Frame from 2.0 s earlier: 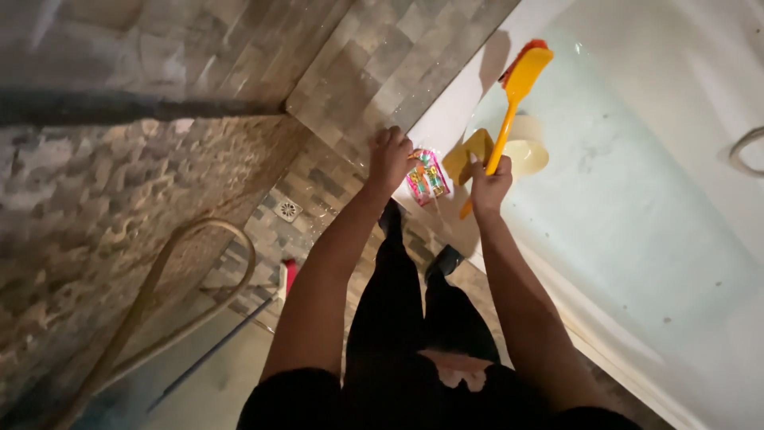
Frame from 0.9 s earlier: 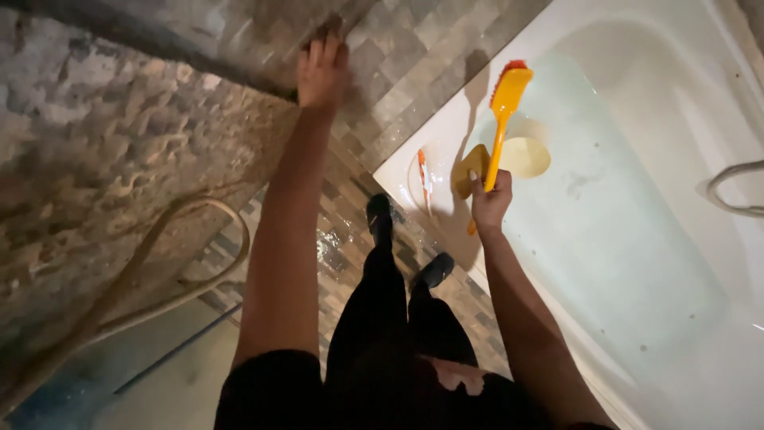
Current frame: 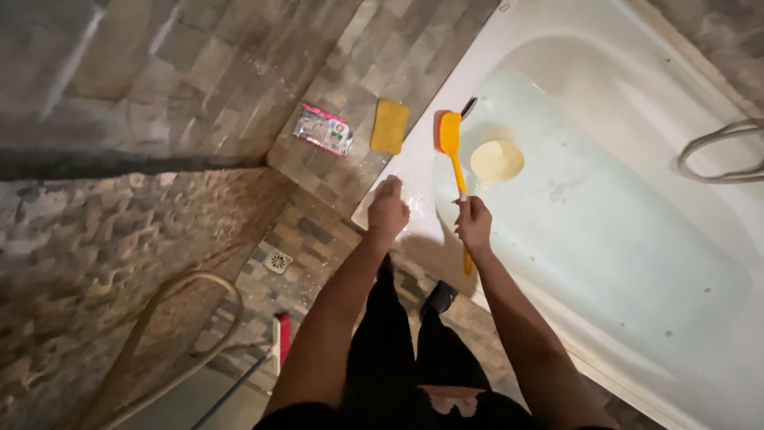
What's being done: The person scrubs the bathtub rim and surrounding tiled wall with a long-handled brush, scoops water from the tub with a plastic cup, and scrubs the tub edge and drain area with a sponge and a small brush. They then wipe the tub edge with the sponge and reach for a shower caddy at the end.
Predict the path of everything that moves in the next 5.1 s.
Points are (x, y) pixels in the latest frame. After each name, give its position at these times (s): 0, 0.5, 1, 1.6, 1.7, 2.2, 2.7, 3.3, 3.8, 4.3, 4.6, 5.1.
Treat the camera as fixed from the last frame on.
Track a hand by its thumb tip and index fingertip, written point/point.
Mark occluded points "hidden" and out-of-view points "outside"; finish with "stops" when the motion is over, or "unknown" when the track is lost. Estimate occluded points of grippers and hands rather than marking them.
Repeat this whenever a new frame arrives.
yellow long-handled scrub brush: (460, 179) (494, 89) (520, 19) (453, 72) (465, 65) (459, 87) (442, 102) (426, 153) (429, 163) (399, 70) (371, 24) (367, 12)
left hand: (403, 202)/(398, 178) (377, 124)/(379, 93) (412, 107)/(419, 79) (409, 87)/(421, 67) (406, 87)/(417, 67) (391, 94)/(400, 71) (377, 108)/(388, 77) (371, 129)/(383, 100) (373, 132)/(371, 105) (385, 151)/(384, 129) (399, 131)/(389, 107) (378, 83)/(400, 69)
right hand: (464, 193)/(456, 203) (492, 122)/(501, 128) (504, 64)/(507, 77) (452, 98)/(461, 109) (460, 92)/(467, 105) (444, 121)/(449, 135) (432, 135)/(437, 147) (433, 166)/(440, 173) (438, 182)/(449, 185) (403, 105)/(413, 111) (365, 49)/(372, 43) (366, 28)/(370, 10)

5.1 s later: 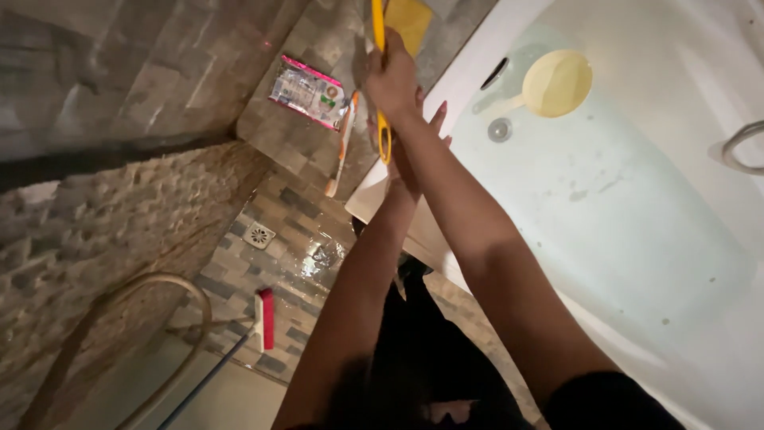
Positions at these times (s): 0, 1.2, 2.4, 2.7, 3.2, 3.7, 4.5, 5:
yellow long-handled scrub brush: (380, 42) (450, 151) stops
steel wool scourer: hidden hidden (666, 367) (666, 367) (662, 348) (730, 374) (754, 421) (610, 401)
left hand: (396, 120)/(422, 95) (391, 253)/(357, 233) (641, 352)/(659, 349) (650, 358)/(663, 354) (673, 351)/(677, 346) (683, 365)/(693, 358) (656, 344)/(653, 326) (494, 314)/(488, 300)
right hand: (378, 50)/(382, 26) (437, 322)/(455, 291) (587, 373)/(589, 370) (596, 347)/(594, 347) (612, 325)/(615, 321) (651, 357)/(662, 353) (675, 367)/(700, 357) (555, 335)/(550, 311)

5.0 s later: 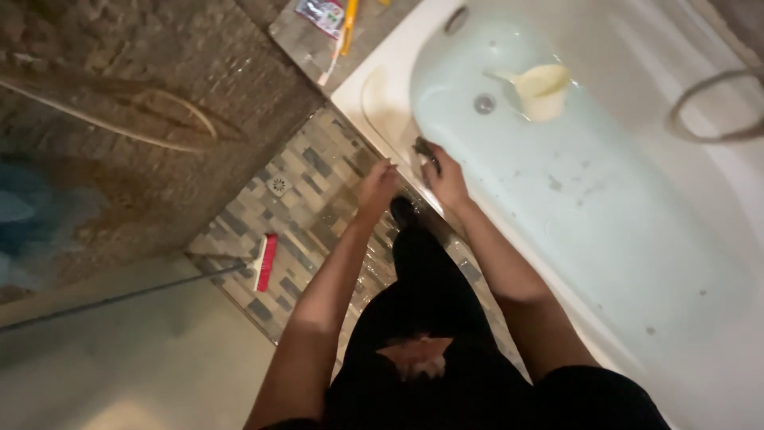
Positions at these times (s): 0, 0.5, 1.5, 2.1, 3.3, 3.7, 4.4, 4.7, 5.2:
steel wool scourer: (426, 152) (387, 43) (420, 2) (370, 68) (424, 37) (431, 31) (445, 6) outside (436, 22)
left hand: (391, 169)/(390, 160) (344, 90)/(327, 75) (334, 26)/(328, 15) (331, 28)/(327, 2) (374, 20)/outside (426, 1)/outside outside stops
right hand: (424, 162)/(424, 140) (390, 67)/(396, 60) (420, 20)/(427, 22) (376, 81)/(375, 80) (425, 44)/(429, 51) (440, 25)/(445, 26) outside/(464, 2) outside (448, 4)/(452, 12)

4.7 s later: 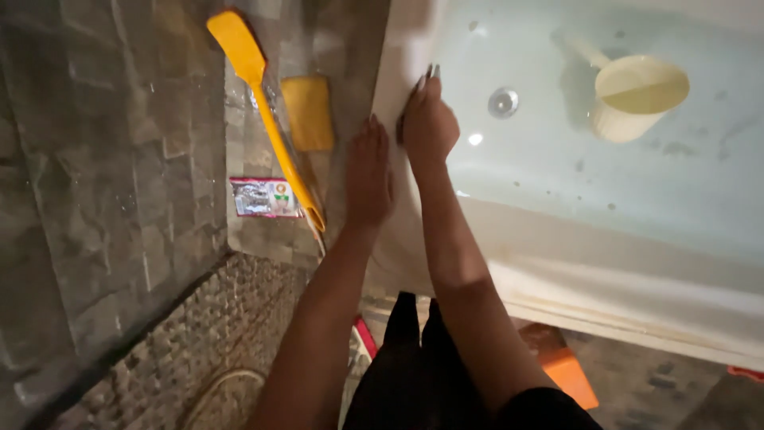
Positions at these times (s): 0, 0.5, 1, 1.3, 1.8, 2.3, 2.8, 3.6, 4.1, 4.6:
yellow and green sponge: (308, 113) (308, 113) (308, 113) (334, 107) (346, 97) (395, 109) (429, 136) (430, 136) (423, 124) (414, 133)
steel wool scourer: (407, 117) (410, 164) (356, 44) stops
left hand: (387, 165)/(381, 129) (385, 158)/(378, 127) (409, 162)/(408, 130) (410, 163)/(406, 128) (414, 161)/(407, 127) (415, 163)/(406, 128) (405, 163)/(394, 128) (410, 162)/(397, 127) (407, 161)/(391, 126) (400, 157)/(394, 131)
right hand: (417, 96)/(424, 98) (412, 137)/(421, 137) (284, 171)/(278, 156) (334, 127)/(335, 107) (342, 123)/(352, 74) (388, 114)/(392, 98) (425, 145)/(432, 119) (418, 151)/(432, 121) (407, 140)/(426, 100) (404, 134)/(416, 97)

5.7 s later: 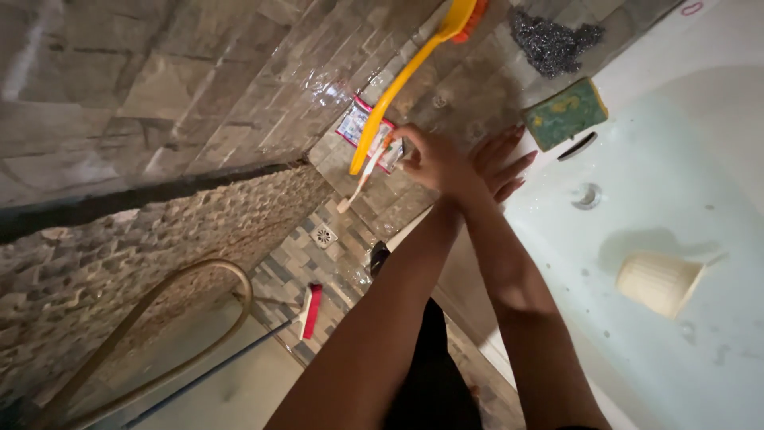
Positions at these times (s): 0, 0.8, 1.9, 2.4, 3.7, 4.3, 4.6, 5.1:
orange and white toothbrush: (368, 171) (450, 148) (520, 157) (526, 142) (502, 164) (507, 149) (498, 157) (505, 156)
left hand: (521, 180)/(535, 151) (484, 168)/(498, 145) (487, 176)/(503, 146) (485, 176)/(503, 146) stops
right hand: (405, 164)/(395, 137) (477, 183)/(473, 166) (512, 178)/(510, 180) (508, 175)/(508, 180) (505, 162)/(495, 170) (504, 145)/(498, 154) (500, 152)/(496, 159) (503, 155)/(495, 166)

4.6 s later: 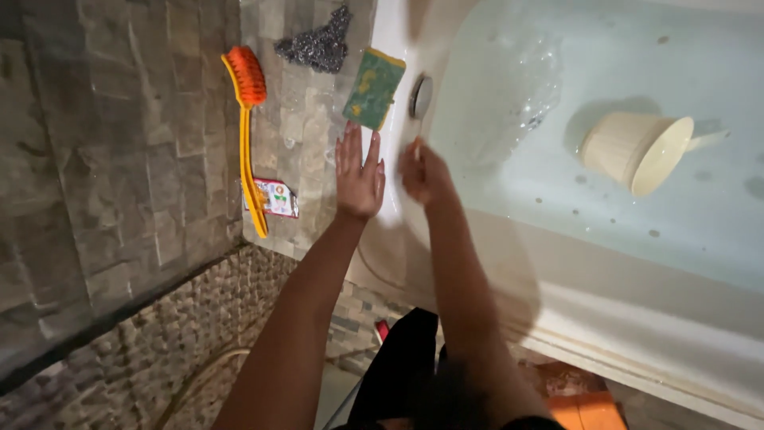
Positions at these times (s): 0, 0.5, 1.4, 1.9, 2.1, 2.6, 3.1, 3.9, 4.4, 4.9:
yellow and green sponge: (374, 90) (374, 90) (374, 90) (374, 90) (374, 90) (374, 90) (374, 90) (374, 90) (335, 130) (324, 115)
orange and white toothbrush: (418, 146) (423, 142) (449, 88) (442, 92) (448, 90) (554, 142) (444, 110) (403, 126) (414, 159) (420, 125)
left hand: (379, 164)/(375, 133) (381, 169)/(377, 136) (381, 166)/(376, 133) (380, 165)/(377, 134) (381, 167)/(377, 136) (379, 165)/(376, 135) (371, 171)/(366, 137) (374, 171)/(369, 139) (376, 171)/(362, 139) (374, 153)/(352, 132)
right hand: (420, 140)/(415, 149) (422, 142)/(418, 155) (463, 95)/(455, 116) (458, 77)/(463, 83) (465, 81)/(469, 84) (528, 149)/(523, 153) (432, 122)/(427, 137) (398, 147)/(401, 144) (411, 186)/(414, 188) (423, 131)/(433, 134)

